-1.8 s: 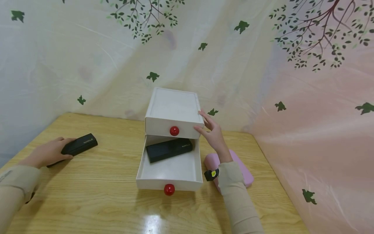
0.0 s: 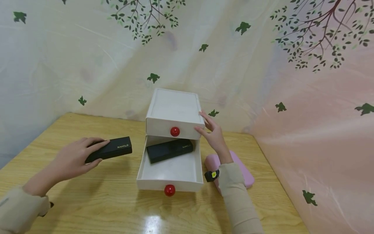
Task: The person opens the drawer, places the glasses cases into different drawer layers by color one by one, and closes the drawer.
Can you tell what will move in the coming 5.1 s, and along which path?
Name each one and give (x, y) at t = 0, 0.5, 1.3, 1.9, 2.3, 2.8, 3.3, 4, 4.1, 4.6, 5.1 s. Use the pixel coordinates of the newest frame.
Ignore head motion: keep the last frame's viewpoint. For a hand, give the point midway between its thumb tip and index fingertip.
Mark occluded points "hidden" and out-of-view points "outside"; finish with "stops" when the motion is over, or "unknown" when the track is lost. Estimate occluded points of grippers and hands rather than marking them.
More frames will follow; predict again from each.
black glasses case: (106, 150) (118, 151) (154, 155) (174, 161) (173, 165) (172, 162) (172, 163) (171, 166) stops
left hand: (106, 151) (118, 152) (153, 156) (172, 163) (172, 168) (173, 163) (174, 165) (176, 170) (176, 170) (177, 168) (177, 166)

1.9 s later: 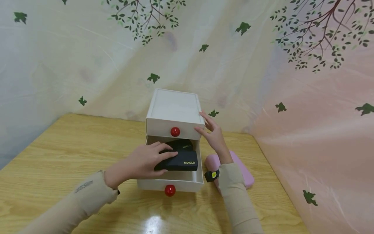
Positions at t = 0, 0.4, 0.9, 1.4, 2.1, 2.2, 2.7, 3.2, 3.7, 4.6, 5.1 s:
left hand: (173, 163) (173, 168) (174, 163) (174, 165) (176, 170) (177, 170) (177, 168) (177, 166) (176, 179) (175, 204) (172, 202)

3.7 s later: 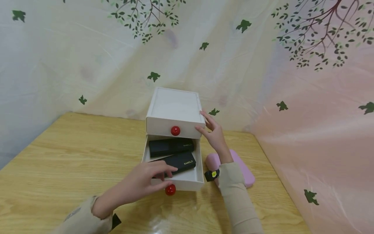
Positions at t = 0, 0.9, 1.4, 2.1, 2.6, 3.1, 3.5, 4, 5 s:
black glasses case: (171, 147) (171, 147) (171, 147) (171, 147) (171, 146) (171, 142) (171, 139) hidden hidden
black glasses case: (171, 164) (171, 164) (171, 164) (171, 164) (170, 162) (170, 156) (170, 150) hidden hidden
white drawer with red knob: (172, 182) (172, 182) (172, 182) (171, 181) (171, 178) (170, 169) (171, 161) (172, 152) (173, 143)
left hand: (176, 178) (174, 203) (172, 201) (173, 195) (173, 190) (172, 180) (173, 170) (174, 160) (174, 150)

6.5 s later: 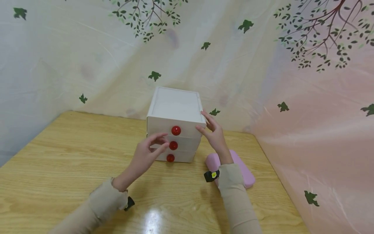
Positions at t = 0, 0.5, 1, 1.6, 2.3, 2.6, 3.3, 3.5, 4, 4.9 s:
left hand: (169, 140) (163, 125) (156, 113) stops

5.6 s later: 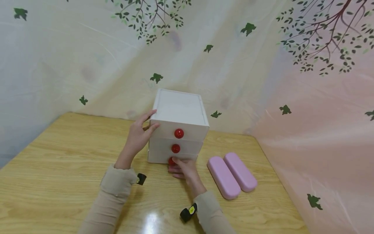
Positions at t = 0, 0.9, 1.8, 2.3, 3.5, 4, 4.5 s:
white drawer with red knob: (172, 158) (173, 159) (172, 165) (172, 172) (171, 185) (170, 189) (169, 193)
right hand: (173, 159) (174, 161) (173, 168) (172, 175) (169, 191) (168, 195) (168, 200)

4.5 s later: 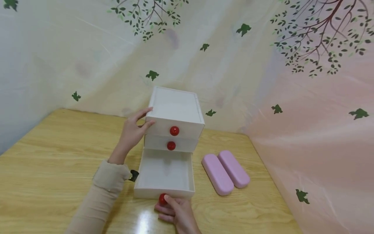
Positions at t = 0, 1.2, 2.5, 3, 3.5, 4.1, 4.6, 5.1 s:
pink glasses case: (218, 174) (218, 174) (218, 174) (217, 173) (216, 174) (215, 171) (202, 173) (185, 168)
right hand: (163, 196) (184, 204) (218, 172) (218, 176) (219, 176) (219, 175) (207, 179) (190, 174)

